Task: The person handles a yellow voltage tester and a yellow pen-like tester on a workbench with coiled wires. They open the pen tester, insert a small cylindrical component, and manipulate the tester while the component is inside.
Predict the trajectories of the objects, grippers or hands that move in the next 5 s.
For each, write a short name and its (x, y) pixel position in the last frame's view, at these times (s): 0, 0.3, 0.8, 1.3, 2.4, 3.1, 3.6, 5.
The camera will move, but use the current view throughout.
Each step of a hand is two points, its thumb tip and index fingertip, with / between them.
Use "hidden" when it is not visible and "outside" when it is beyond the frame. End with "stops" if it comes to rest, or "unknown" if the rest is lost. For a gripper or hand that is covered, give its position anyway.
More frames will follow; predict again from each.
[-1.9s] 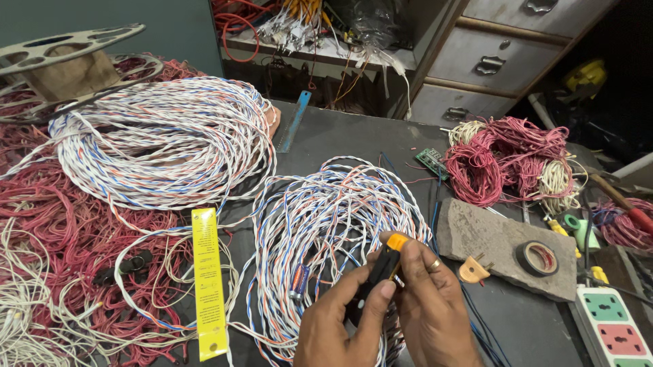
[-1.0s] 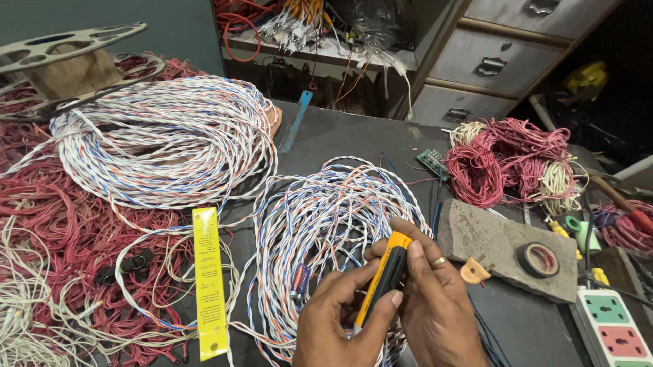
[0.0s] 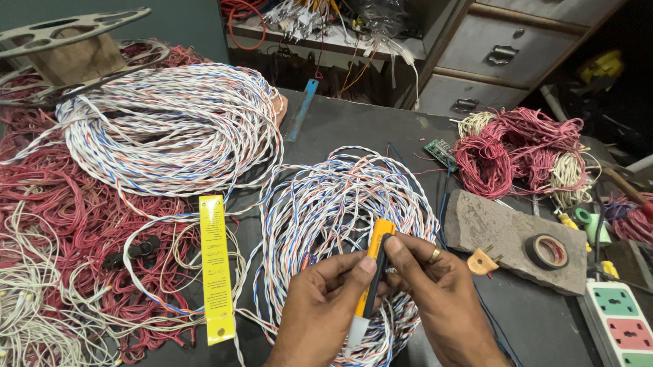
black pen tester body with white tip: (371, 288) (368, 285) (330, 238) (339, 245) (321, 267) (331, 268) (338, 269) (370, 276)
yellow pen tester cover: (373, 261) (368, 259) (316, 228) (324, 228) (314, 242) (320, 249) (327, 261) (345, 241)
left hand: (364, 265)/(375, 262) (361, 257)/(376, 260) (307, 234)/(320, 220) (312, 232)/(330, 217) (296, 224)/(306, 200) (303, 227)/(314, 211) (296, 230)/(326, 209) (337, 245)/(347, 234)
right hand: (397, 250)/(382, 245) (390, 251)/(379, 244) (349, 287)/(351, 281) (358, 279)/(348, 292) (338, 281)/(321, 272) (334, 281)/(326, 268) (331, 288)/(345, 263) (356, 274)/(363, 259)

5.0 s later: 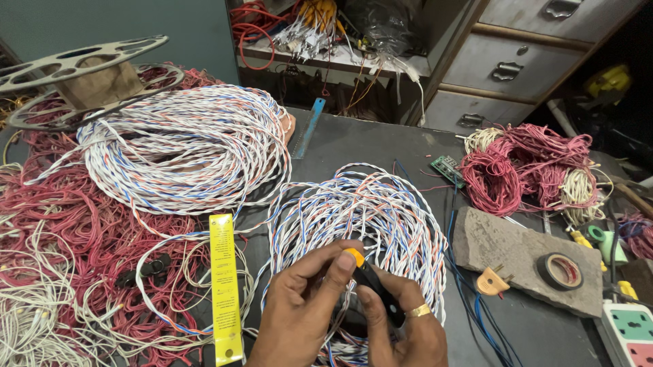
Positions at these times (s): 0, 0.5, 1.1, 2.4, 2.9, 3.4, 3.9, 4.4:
black pen tester body with white tip: (380, 294) (360, 282) (368, 299) (362, 300) (377, 298) (353, 295) (341, 287) (329, 276)
yellow pen tester cover: (354, 258) (347, 263) (368, 282) (366, 288) (382, 287) (354, 278) (337, 265) (318, 253)
left hand: (347, 263)/(356, 251) (333, 255)/(352, 246) (338, 258)/(361, 242) (328, 257)/(362, 245) (340, 263)/(379, 249) (309, 247)/(343, 233) (290, 237)/(316, 222) (286, 232)/(304, 214)
right hand: (366, 291)/(373, 276) (366, 293)/(370, 275) (355, 299)/(371, 292) (349, 305)/(364, 277) (364, 300)/(388, 275) (354, 304)/(355, 285) (399, 289)/(350, 283) (358, 301)/(349, 281)

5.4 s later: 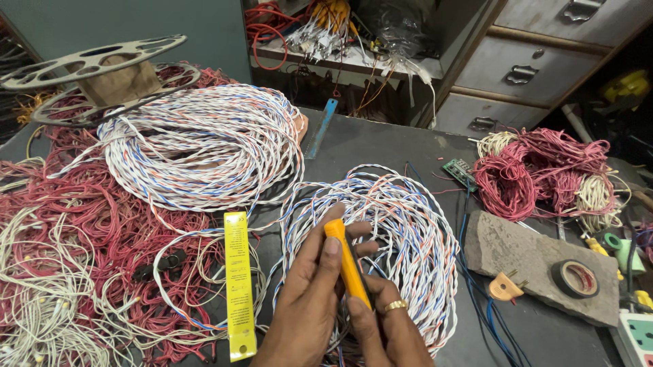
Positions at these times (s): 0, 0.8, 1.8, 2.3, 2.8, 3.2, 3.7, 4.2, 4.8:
black pen tester body with white tip: (356, 271) (364, 283) (350, 272) (338, 277) (364, 278) (371, 284) (356, 275) (363, 290) (371, 308)
yellow pen tester cover: (348, 265) (356, 277) (339, 265) (327, 269) (352, 267) (362, 279) (348, 269) (352, 263) (334, 263)
left hand: (332, 242)/(347, 211) (338, 246)/(366, 235) (318, 239)/(345, 229) (308, 236)/(338, 233) (339, 246)/(362, 242) (346, 251)/(366, 253) (331, 247)/(352, 246) (337, 246)/(359, 251) (318, 232)/(335, 238)

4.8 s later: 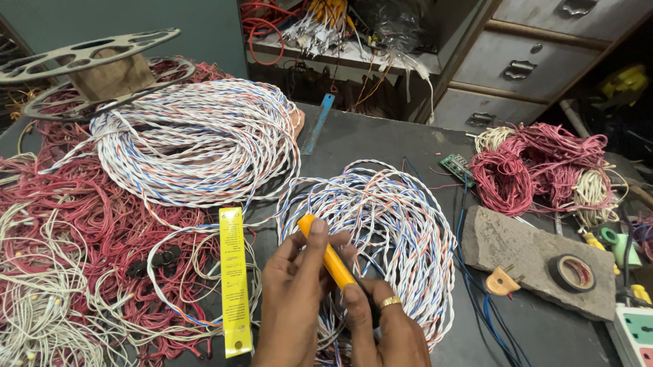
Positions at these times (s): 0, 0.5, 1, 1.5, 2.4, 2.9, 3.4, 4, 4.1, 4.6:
black pen tester body with white tip: (367, 302) (345, 268) (349, 281) (380, 272) (313, 255) (331, 270) (349, 299) (327, 279) stops
yellow pen tester cover: (331, 257) (323, 255) (261, 230) (322, 258) (272, 254) (291, 261) (305, 283) (303, 262) stops
small blue and orange battery: hidden hidden (319, 277) hidden hidden hidden hidden (355, 271) (353, 269) (363, 271)
small blue and orange battery: hidden hidden (327, 280) hidden hidden hidden hidden (362, 268) (360, 267) (371, 270)
left hand: (313, 226)/(332, 232) (296, 224)/(321, 222) (228, 209)/(257, 206) (351, 252)/(349, 241) (301, 229)/(302, 247) (324, 251)/(333, 267) (337, 307)/(357, 293) (326, 250)/(329, 271) (329, 250)/(334, 273) (324, 244)/(332, 275)
right hand: (351, 291)/(354, 288) (361, 289)/(361, 272) (356, 297)/(365, 282) (399, 270)/(367, 264) (384, 286)/(379, 273) (344, 313)/(347, 264) (366, 305)/(342, 277) (373, 281)/(380, 273) (374, 282)/(381, 274) (379, 278)/(373, 249)

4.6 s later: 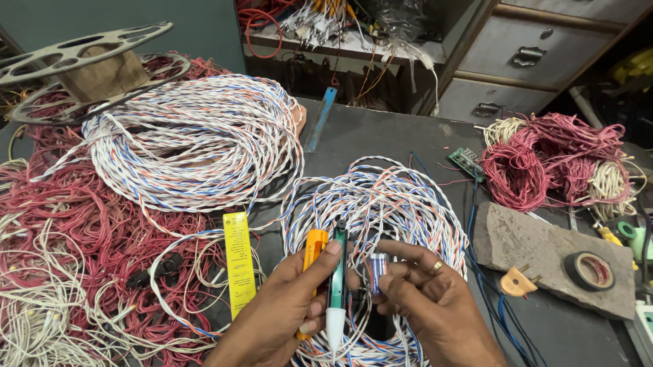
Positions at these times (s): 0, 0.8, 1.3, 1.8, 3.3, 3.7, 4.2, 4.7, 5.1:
black pen tester body with white tip: (338, 282) (342, 291) (336, 294) (333, 290) (355, 286) (342, 288) (346, 286) (379, 272) (361, 270)
yellow pen tester cover: (310, 272) (324, 266) (316, 277) (315, 265) (346, 272) (319, 259) (332, 271) (365, 293) (349, 280)
small blue and orange battery: (374, 273) (373, 282) (374, 279) (376, 277) (383, 275) (370, 259) (388, 258) (398, 266) (394, 260)
small blue and orange battery: (383, 272) (381, 283) (383, 279) (384, 278) (391, 273) (376, 254) (394, 256) (403, 264) (403, 263)
left hand: (334, 248)/(343, 280) (347, 264)/(358, 273) (325, 263)/(366, 268) (356, 270)/(367, 272) (381, 272)/(377, 286) (354, 254)/(360, 276) (382, 274)/(378, 275) (397, 290)/(375, 297) (390, 282)/(385, 280)
right hand: (392, 281)/(384, 250) (380, 298)/(386, 264) (383, 294)/(383, 262) (383, 299)/(386, 259) (401, 279)/(393, 267) (392, 275)/(386, 262) (407, 269)/(396, 250) (412, 271)/(408, 250) (417, 268)/(409, 254)

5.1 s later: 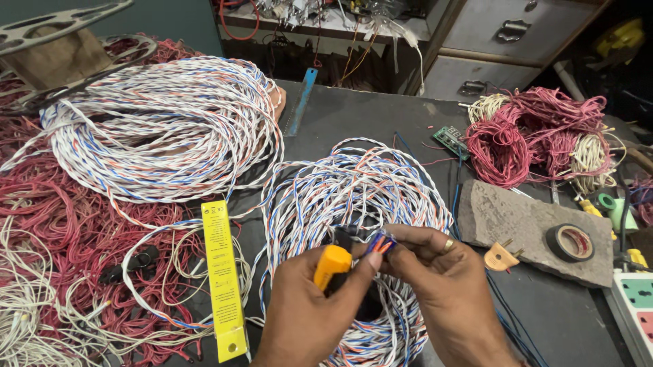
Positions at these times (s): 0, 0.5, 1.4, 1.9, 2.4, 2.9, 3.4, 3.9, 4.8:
black pen tester body with white tip: (342, 255) (330, 268) (327, 273) (323, 297) (323, 288) (332, 305) (324, 299) (319, 304) (318, 296)
yellow pen tester cover: (330, 266) (318, 255) (309, 253) (303, 245) (306, 240) (314, 250) (300, 245) (293, 244) (279, 250)
small blue and orange battery: (375, 244) (365, 235) (375, 245) (375, 242) (375, 239) (362, 292) (346, 309) (349, 316) (326, 322)
small blue and orange battery: (385, 247) (379, 244) hidden hidden hidden (420, 279) (407, 291) (411, 296) (389, 313)
left hand: (370, 266)/(366, 264) (358, 248)/(359, 252) (371, 269)/(356, 279) (330, 227)/(349, 249) (326, 221)/(369, 247) (337, 229)/(372, 252) (314, 219)/(359, 230) (323, 222)/(353, 245) (311, 225)/(348, 223)
right hand: (399, 251)/(391, 237) (393, 238)/(387, 238) (388, 251)/(372, 247) (413, 234)/(404, 216) (401, 245)/(392, 237) (380, 276)/(382, 264) (358, 290)/(361, 277) (362, 298)/(365, 277) (332, 311)/(339, 296)

